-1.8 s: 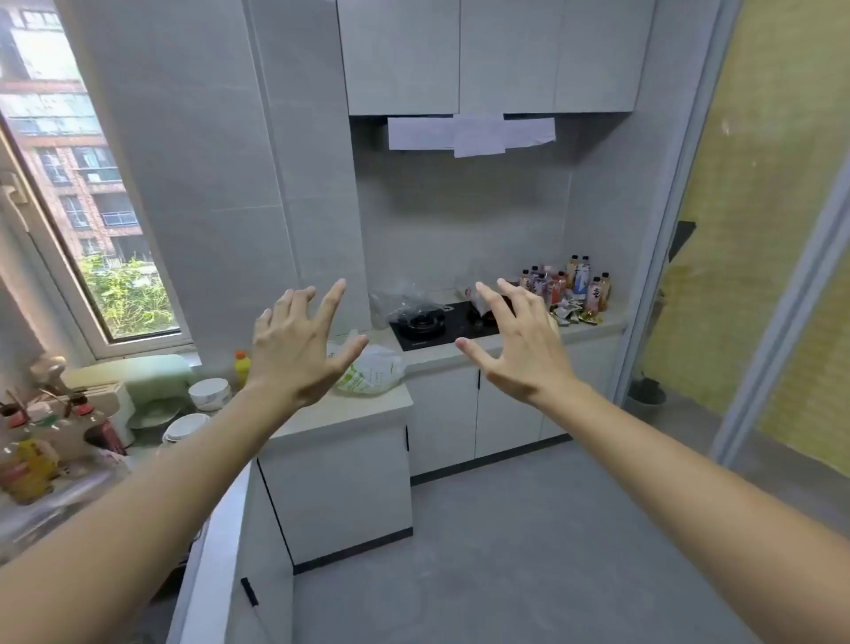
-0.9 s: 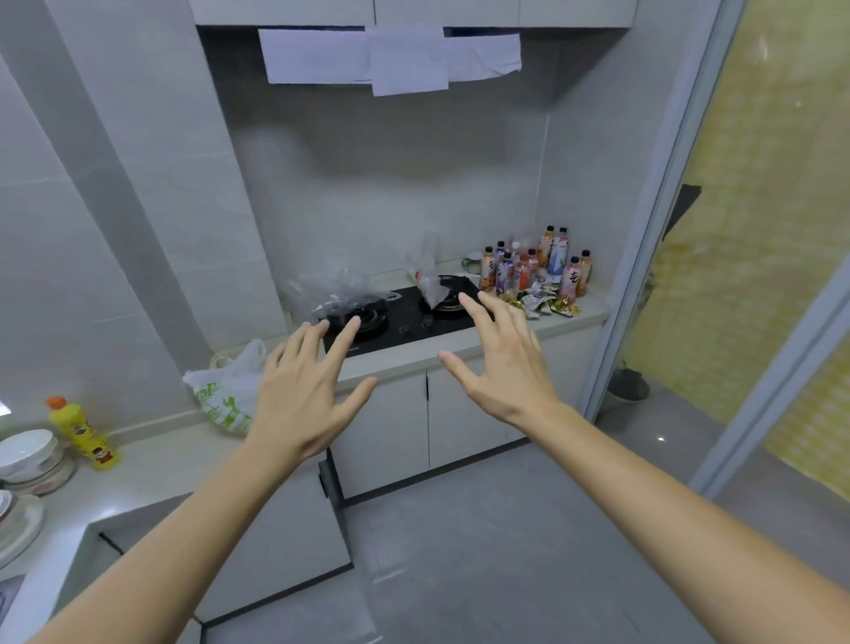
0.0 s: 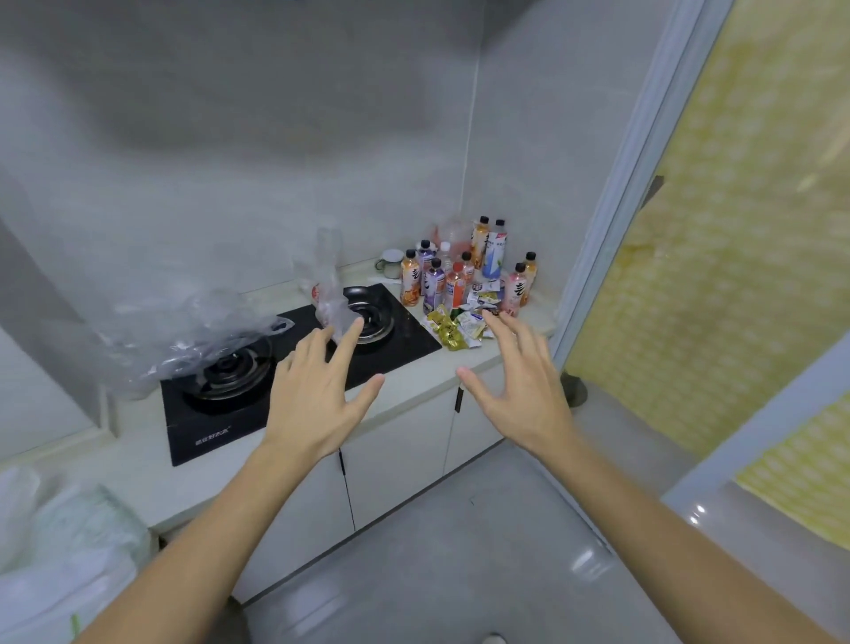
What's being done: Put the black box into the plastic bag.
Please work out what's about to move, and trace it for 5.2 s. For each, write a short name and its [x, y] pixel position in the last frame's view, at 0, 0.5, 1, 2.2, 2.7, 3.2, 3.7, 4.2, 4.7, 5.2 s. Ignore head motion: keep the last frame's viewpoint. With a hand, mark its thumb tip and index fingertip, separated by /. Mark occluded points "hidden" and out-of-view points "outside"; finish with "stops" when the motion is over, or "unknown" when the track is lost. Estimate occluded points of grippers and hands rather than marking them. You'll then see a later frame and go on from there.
clear plastic bag with red print: [331, 292] [331, 292] [331, 292] [345, 313] [365, 321] [363, 333] [363, 313] [385, 310] [401, 319] [386, 332]
left hand: [375, 373]/[354, 324] [389, 304]/[366, 279] [354, 289]/[335, 271] [345, 309]/[337, 304] [361, 305]/[357, 313] [327, 298]/[308, 293] [317, 291]/[314, 294] [330, 292]/[336, 288] [370, 293]/[351, 312] [346, 322]/[361, 318]
right hand: [461, 363]/[488, 310] [447, 303]/[455, 270] [393, 286]/[396, 261] [348, 282]/[345, 281] [376, 304]/[381, 293] [357, 278]/[370, 271] [364, 254]/[358, 256] [367, 256]/[374, 282] [390, 292]/[392, 293] [388, 299]/[388, 303]

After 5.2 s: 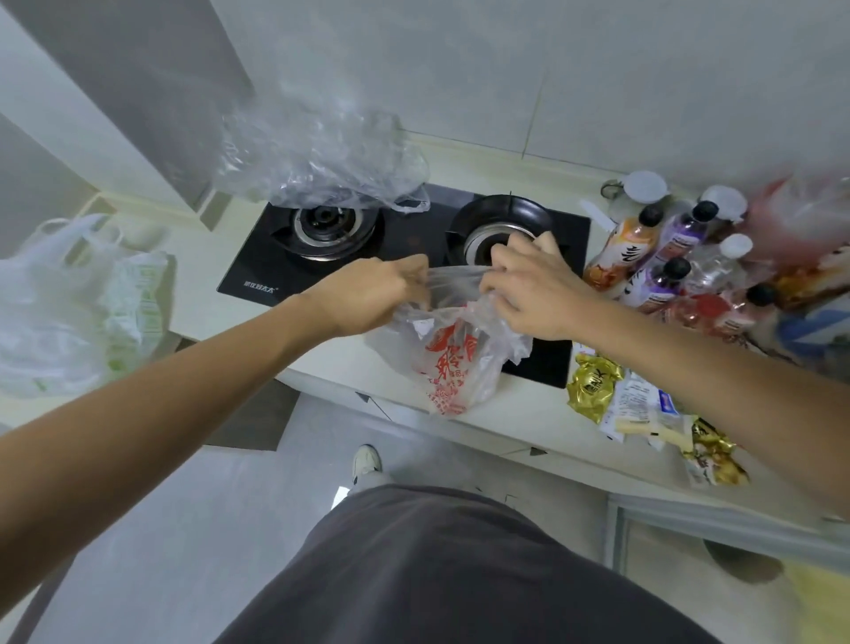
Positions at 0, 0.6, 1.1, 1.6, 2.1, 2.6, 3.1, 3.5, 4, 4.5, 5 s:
clear plastic bag with red print: [452, 339] [406, 307] [363, 298] [364, 265] [385, 277] [372, 293] [376, 323] [382, 351] [392, 346] [395, 334] [388, 342]
left hand: [377, 297]/[415, 303] [356, 343]/[328, 273] [333, 316]/[302, 256] [299, 293]/[274, 226] [323, 290]/[344, 262] [339, 291]/[326, 290] [322, 358]/[331, 306] [312, 374]/[349, 351] [305, 359]/[296, 356] [312, 351]/[320, 320] [312, 359]/[328, 352]
right hand: [494, 293]/[494, 296] [504, 312]/[497, 299] [409, 290]/[428, 312] [424, 301]/[437, 253] [431, 332]/[424, 279] [463, 313]/[441, 303] [417, 363]/[408, 299] [442, 380]/[423, 370] [438, 383]/[457, 353] [421, 371]/[454, 316] [451, 362]/[435, 358]

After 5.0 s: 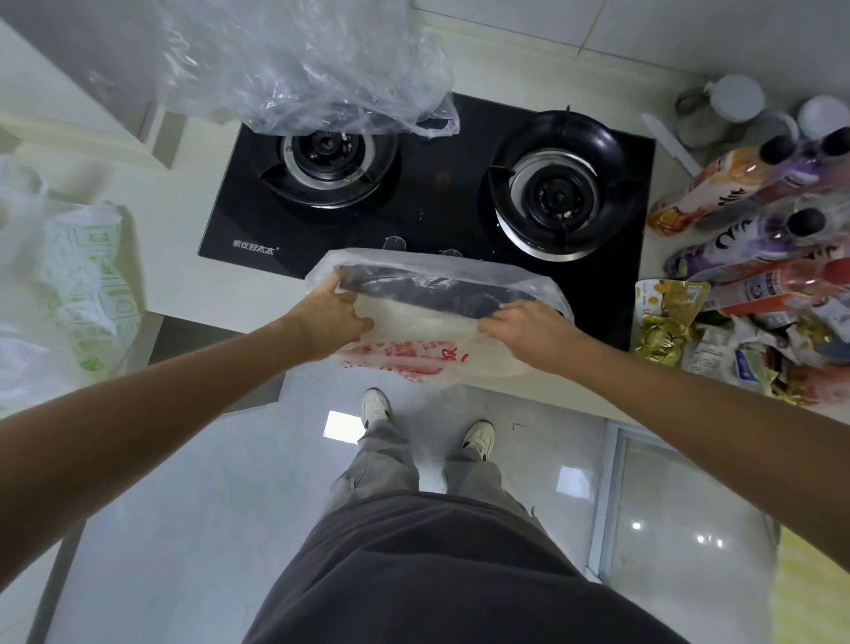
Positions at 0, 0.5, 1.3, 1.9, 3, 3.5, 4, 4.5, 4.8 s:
clear plastic bag with red print: [432, 315] [429, 327] [429, 308] [404, 322] [308, 263] [310, 276] stops
left hand: [341, 341]/[358, 328] [350, 366]/[350, 324] [353, 322]/[358, 276] [332, 348]/[320, 267] [158, 249]/[170, 241] [168, 276]/[173, 234] [149, 291]/[190, 272] [158, 295]/[161, 271] [139, 251]/[152, 253]
right hand: [510, 337]/[489, 331] [493, 373]/[472, 297] [498, 317]/[515, 311] [446, 381]/[469, 304] [281, 251]/[283, 249] [264, 315]/[292, 278] [288, 309]/[292, 266] [295, 314]/[318, 306] [297, 290]/[317, 290]

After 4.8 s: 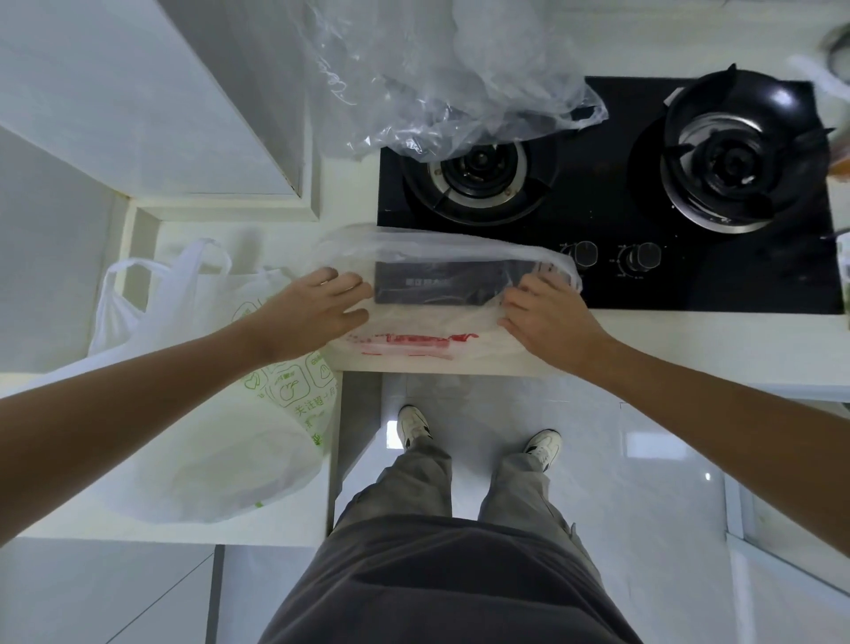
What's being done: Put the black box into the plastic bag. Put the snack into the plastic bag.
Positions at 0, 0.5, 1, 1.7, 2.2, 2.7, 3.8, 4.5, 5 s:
clear plastic bag with red print: [436, 297] [432, 314] [428, 315] [438, 283] [444, 282] [404, 269] stops
left hand: [335, 311]/[346, 311] [375, 360]/[378, 324] [377, 373]/[388, 293] [383, 337]/[393, 238] [449, 311]/[438, 236] outside/[841, 247] outside outside outside
right hand: [504, 318]/[513, 313] [485, 378]/[469, 337] [481, 372]/[468, 318] [501, 335]/[472, 251] [516, 303]/[525, 243] outside outside outside outside

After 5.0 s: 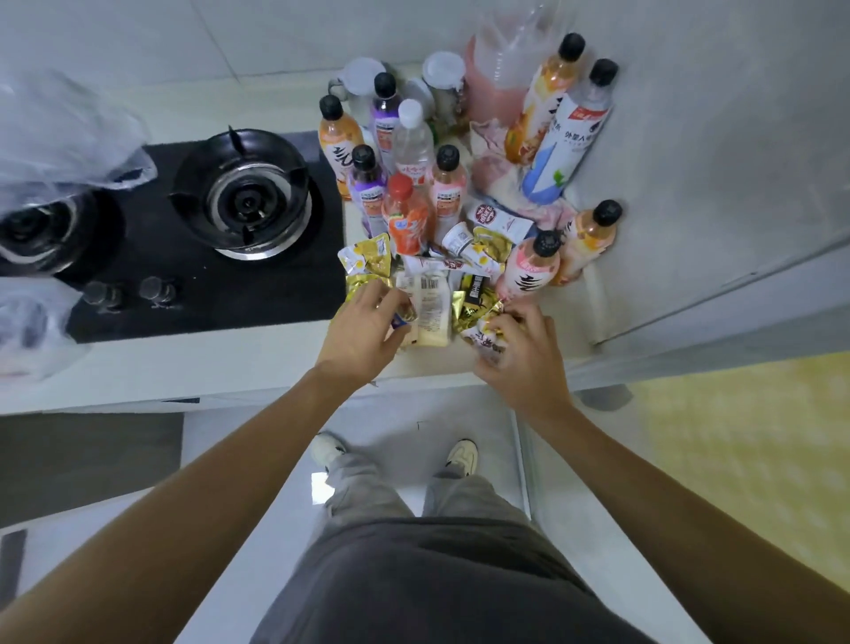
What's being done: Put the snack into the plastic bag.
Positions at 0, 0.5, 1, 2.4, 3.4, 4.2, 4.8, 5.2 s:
small blue snack packet: [401, 316] [126, 351] outside outside stops
white and yellow snack packet: [486, 337] [206, 311] outside [23, 317] stops
gold foil snack packet: [359, 285] [359, 285] [359, 285] [359, 285] [367, 314] [347, 319] [146, 368] outside
beige snack packet with white label: [429, 305] [429, 305] [429, 305] [429, 305] [403, 301] [391, 314] [199, 334] outside
left hand: [403, 329]/[398, 308] [126, 360]/[109, 344] outside [59, 361]/[93, 313] [363, 343]/[381, 287] [347, 347]/[348, 293] [180, 387]/[139, 337] outside
right hand: [488, 355]/[496, 334] [207, 339]/[199, 313] outside [111, 383]/[156, 351] [385, 324]/[415, 279] [387, 335]/[395, 284] [218, 364]/[183, 315] [6, 402]/outside

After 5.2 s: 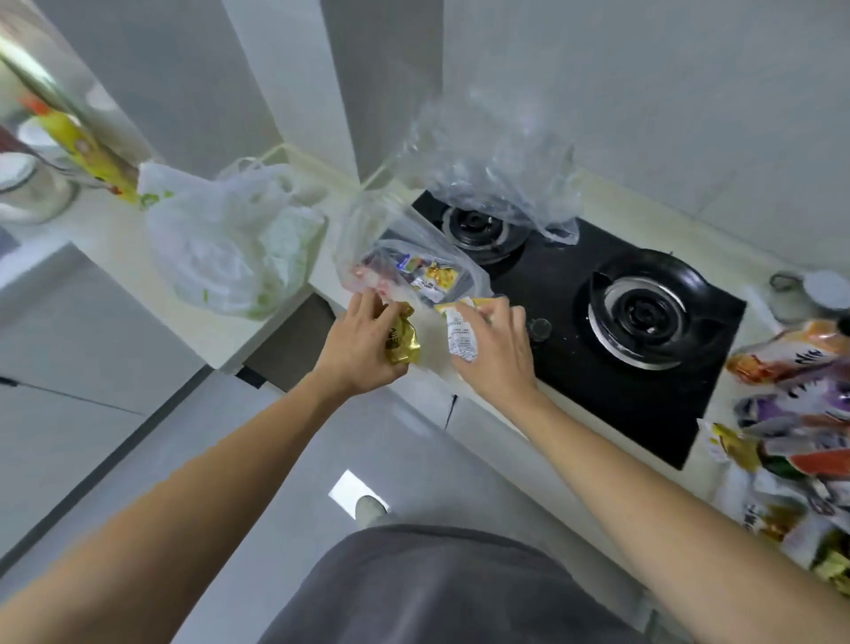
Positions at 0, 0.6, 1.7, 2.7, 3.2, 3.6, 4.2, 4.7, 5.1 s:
gold foil snack packet: [402, 339] [389, 265] [388, 252] stops
beige snack packet with white label: [461, 331] [413, 266] [421, 266] stops
slim white snack packet: [730, 494] [730, 494] [730, 494] [730, 494] [753, 481] [764, 495] [700, 460] [434, 348] [357, 284]
black and gold snack packet: [834, 568] [834, 568] [834, 568] [834, 568] [828, 560] [841, 575] [765, 506] [478, 368] [404, 290]
left hand: [404, 366]/[401, 313] [385, 280]/[390, 246] [467, 300]/[492, 276] [803, 557]/[823, 534] [798, 562]/[805, 534] [792, 556]/[800, 537] [718, 529]/[738, 503] [427, 401]/[437, 374] [346, 323]/[352, 299]
right hand: [459, 361]/[461, 311] [403, 281]/[417, 259] [484, 325]/[517, 313] [819, 604]/outside [795, 596]/[829, 569] [827, 621]/[848, 598] [766, 562]/[778, 536] [478, 421]/[481, 390] [402, 331]/[403, 302]

